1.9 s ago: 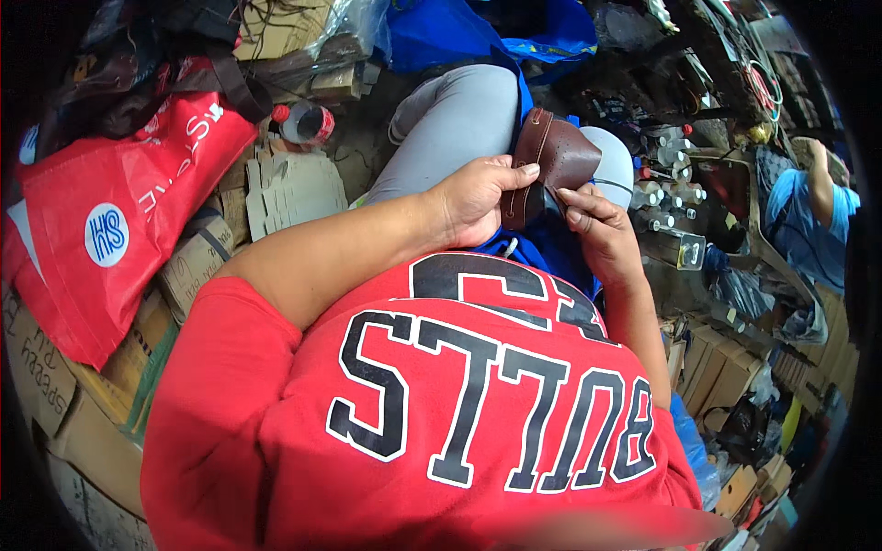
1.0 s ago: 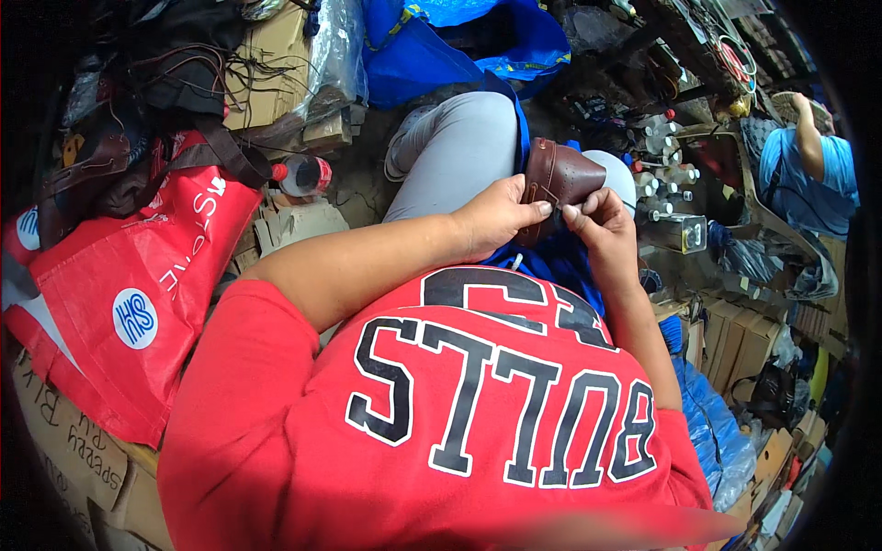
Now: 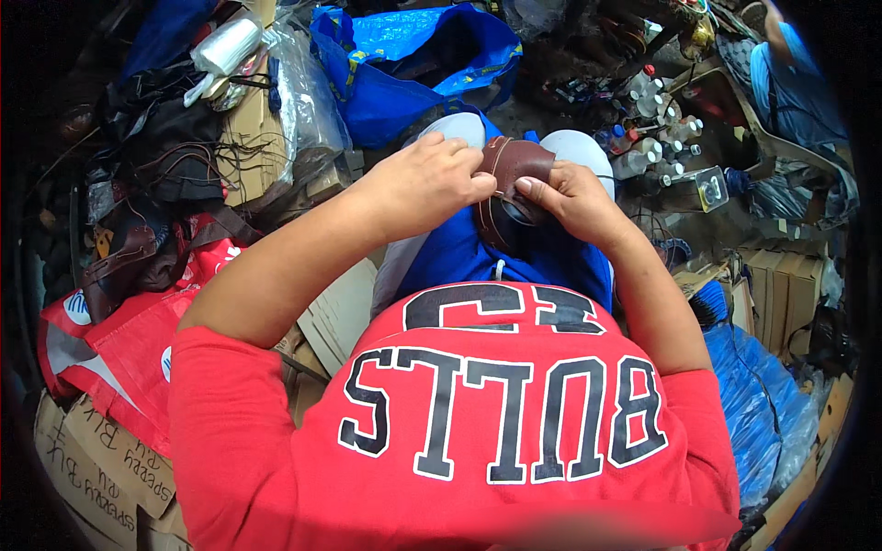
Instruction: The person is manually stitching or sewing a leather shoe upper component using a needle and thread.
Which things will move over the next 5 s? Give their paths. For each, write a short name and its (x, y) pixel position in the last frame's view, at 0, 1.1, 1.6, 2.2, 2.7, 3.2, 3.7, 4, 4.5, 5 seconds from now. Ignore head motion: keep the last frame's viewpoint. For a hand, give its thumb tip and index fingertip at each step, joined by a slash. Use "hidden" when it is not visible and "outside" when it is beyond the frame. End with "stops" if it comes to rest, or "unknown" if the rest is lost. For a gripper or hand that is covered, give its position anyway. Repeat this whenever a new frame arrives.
brown leather shoe upper: (514, 176) (515, 177) (511, 177) (532, 194) (527, 188) (519, 185) (522, 185) (525, 183) (531, 177) (533, 178)
dark stitching thread: hidden (464, 143) (570, 170) (599, 200) (408, 197) stops
left hand: (466, 188)/(471, 185) (386, 64)/(414, 69) (197, 144)/(202, 118) (532, 156)/(555, 167) (511, 151)/(541, 160) (497, 138)/(536, 155) (503, 138)/(538, 158) (511, 140)/(541, 161) (520, 137)/(548, 155) (529, 145)/(546, 157)
right hand: (520, 183)/(537, 199) (528, 174)/(550, 194) (566, 192)/(575, 180) (737, 169)/(732, 152) (732, 178)/(733, 161) (556, 201)/(549, 194) (558, 200)/(543, 190) (554, 203)/(555, 202) (566, 190)/(562, 190) (556, 188)/(547, 179)

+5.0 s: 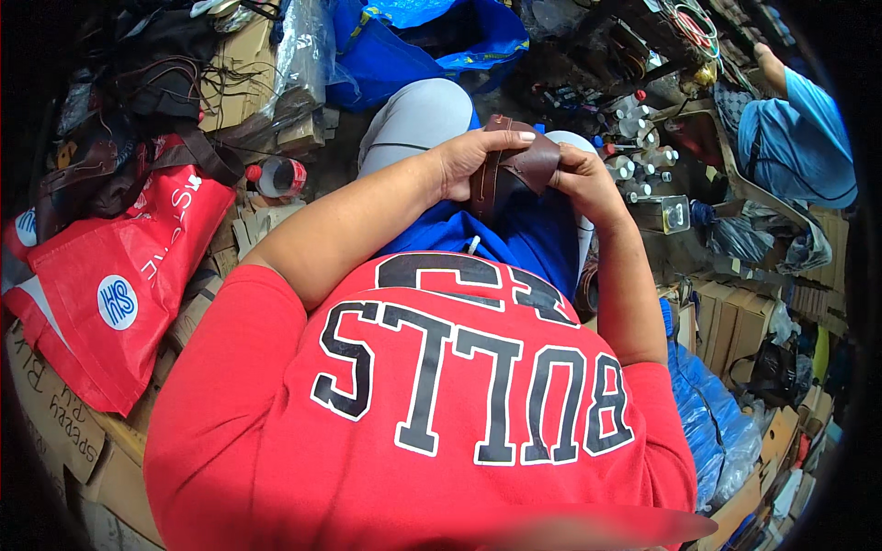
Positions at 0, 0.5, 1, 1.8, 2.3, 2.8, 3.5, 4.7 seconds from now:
brown leather shoe upper: (518, 161) (524, 162) (512, 164) (517, 158) (517, 158) (515, 162) (511, 172) (534, 180)
dark stitching thread: (395, 145) (395, 145) (395, 145) (580, 183) (538, 149) (488, 116) (437, 145) (473, 180)
left hand: (523, 129)/(535, 146) (535, 143)/(542, 153) (532, 135)/(542, 147) (455, 161)/(424, 166) (484, 78)/(465, 117) (416, 32)/(469, 36) unknown
right hand: (538, 177)/(531, 166) (538, 179)/(532, 166) (527, 172)/(526, 161) (774, 268)/(769, 260) (635, 262)/(642, 272) (537, 166)/(545, 166) (528, 188)/(536, 185) (586, 245)/(585, 232)

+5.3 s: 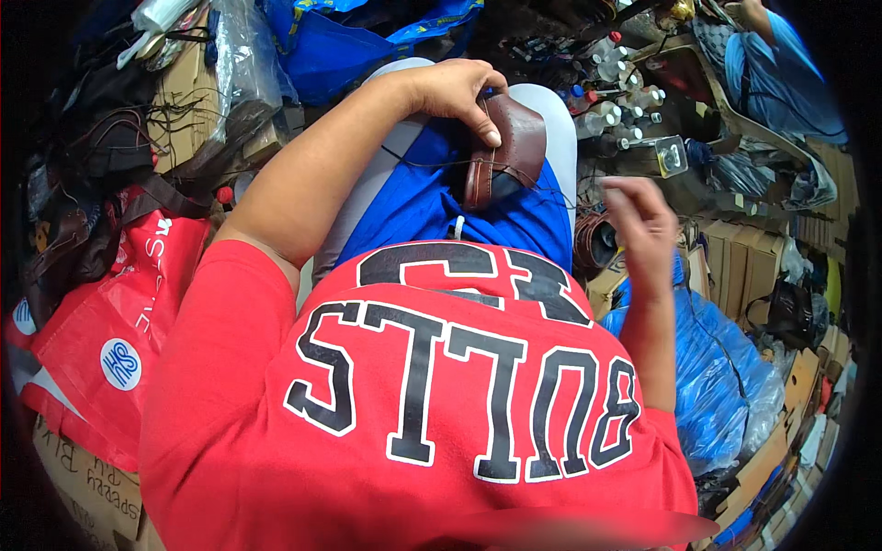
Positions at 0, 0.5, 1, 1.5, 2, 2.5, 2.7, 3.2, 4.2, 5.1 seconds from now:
brown leather shoe upper: (509, 147) (509, 147) (510, 147) (513, 148) (515, 146) (509, 145) (509, 144) (510, 146) (510, 141) (490, 140)
dark stitching thread: (441, 165) (441, 164) (440, 163) (442, 161) (440, 167) (438, 164) (437, 165) (439, 165) (451, 166) (463, 152)
metal sewing needle: (545, 185) (546, 176) (532, 164) (529, 166) (525, 165) (522, 165) (522, 164) (524, 167) (518, 163) hidden
left hand: (487, 148)/(500, 104) (491, 146)/(496, 99) (494, 146)/(497, 100) (495, 147)/(500, 102) (494, 149)/(497, 101) (486, 154)/(497, 101) (489, 153)/(498, 99) (488, 154)/(497, 100) (496, 151)/(498, 103) (444, 134)/(471, 119)
right hand: (618, 193)/(615, 181) (562, 184)/(563, 178) (551, 169)/(551, 165) (548, 180)/(540, 168) (538, 178)/(535, 165) (546, 183)/(531, 164) (546, 187)/(530, 166) (552, 185)/(535, 168) (527, 175)/(528, 167) (533, 189)/(509, 164)

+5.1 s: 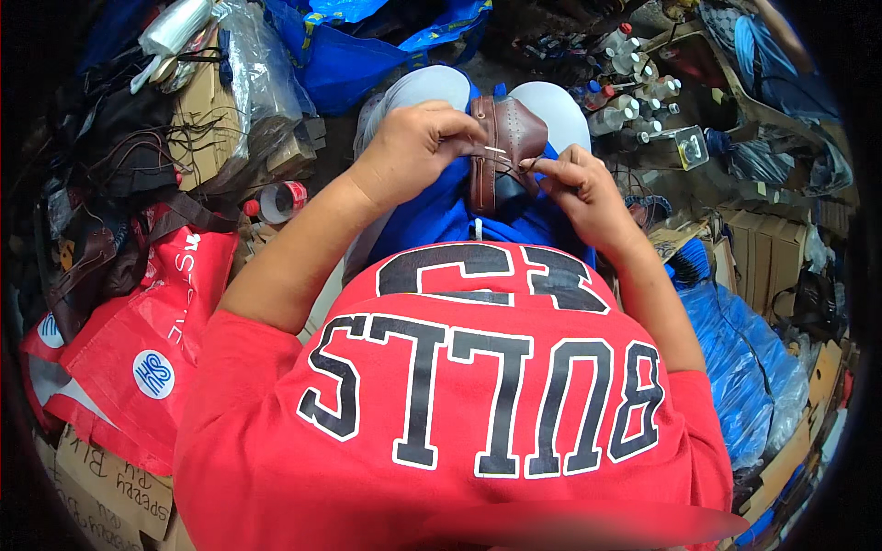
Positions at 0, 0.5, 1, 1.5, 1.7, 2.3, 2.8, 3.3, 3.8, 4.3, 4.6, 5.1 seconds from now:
dark stitching thread: (482, 158) (492, 165) (498, 171) (475, 161) (479, 159) hidden hidden hidden (521, 156) (455, 146) (418, 143) (420, 158)
metal sewing needle: hidden hidden hidden hidden hidden hidden hidden (486, 148) (489, 150) (393, 141) (341, 140) hidden
metal sewing needle: (493, 150) (499, 159) (503, 164) (497, 156) (499, 155) (495, 158) (488, 164) (510, 159) (533, 155) hidden hidden hidden
left hand: (462, 142)/(487, 126) (476, 153)/(490, 148) (473, 165)/(493, 159) (475, 147)/(494, 146) (465, 150)/(490, 149) (479, 164)/(495, 151) (463, 165)/(471, 153) (482, 162)/(486, 149) (466, 152)/(465, 145) (464, 161)/(478, 162) (331, 143)/(338, 140) (358, 88)/(382, 103)
right hand: (554, 190)/(529, 167) (558, 173)/(528, 159) (543, 178)/(526, 169) (534, 170)/(519, 159) (534, 176)/(522, 162) (528, 181)/(522, 164) (520, 185)/(516, 167) (513, 158)/(512, 154) (544, 160)/(552, 162) (539, 169)/(528, 167) (617, 182)/(617, 183) (590, 137)/(577, 136)

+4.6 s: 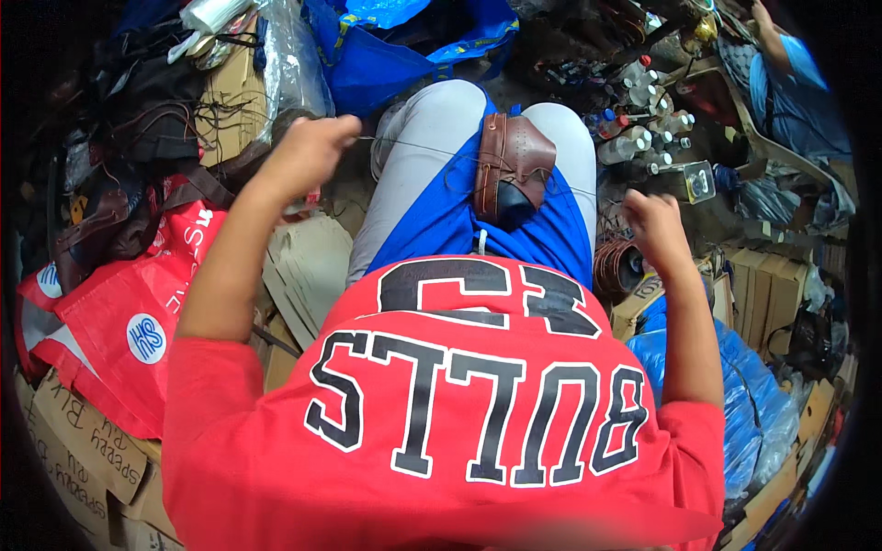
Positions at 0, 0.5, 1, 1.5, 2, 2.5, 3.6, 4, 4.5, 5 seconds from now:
brown leather shoe upper: (514, 161) (514, 161) (514, 161) (533, 167) (533, 170) (533, 167) (518, 166) stops
dark stitching thread: (438, 150) (439, 162) (449, 141) hidden hidden hidden (450, 159) (505, 173) hidden hidden
metal sewing needle: (365, 138) hidden hidden hidden hidden hidden hidden (509, 168) stops
left hand: (355, 138)/(362, 137) (391, 88)/(411, 105) (339, 69)/(348, 53) (515, 165)/(530, 113) (513, 164)/(528, 114) (512, 166)/(528, 114) (390, 120)/(410, 101) (483, 161)/(494, 156) (477, 168)/(498, 165) (483, 157)/(499, 158)
right hand: (624, 209)/(624, 210) (601, 160)/(589, 158) (638, 195)/(644, 183) (576, 200)/(569, 193) (565, 190)/(558, 181) (555, 189)/(546, 177) (567, 203)/(539, 184) (571, 189)/(539, 173) (555, 192)/(534, 175) (551, 191)/(532, 175)

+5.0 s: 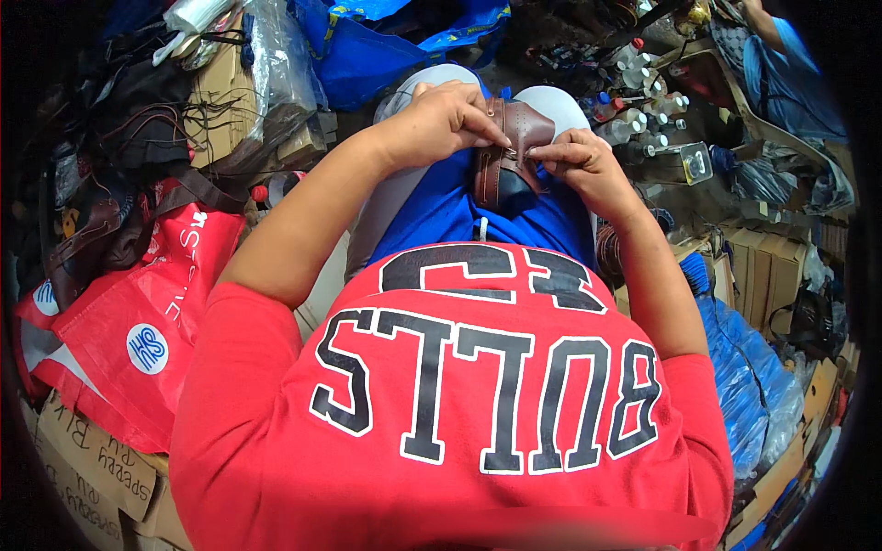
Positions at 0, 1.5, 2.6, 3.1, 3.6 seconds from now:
dark stitching thread: hidden (418, 101) (424, 106) (522, 155) (425, 101)
metal sewing needle: (511, 152) (507, 151) (530, 167) (543, 157) hidden
metal sewing needle: hidden (531, 157) (499, 161) (502, 149) hidden
left hand: (480, 142)/(497, 143) (489, 154)/(493, 139) (491, 166)/(489, 155) (483, 149)/(479, 140) (480, 157)/(491, 156)
right hand: (550, 174)/(531, 159) (546, 168)/(544, 159) (526, 173)/(534, 169) (551, 168)/(558, 169) (549, 168)/(537, 164)

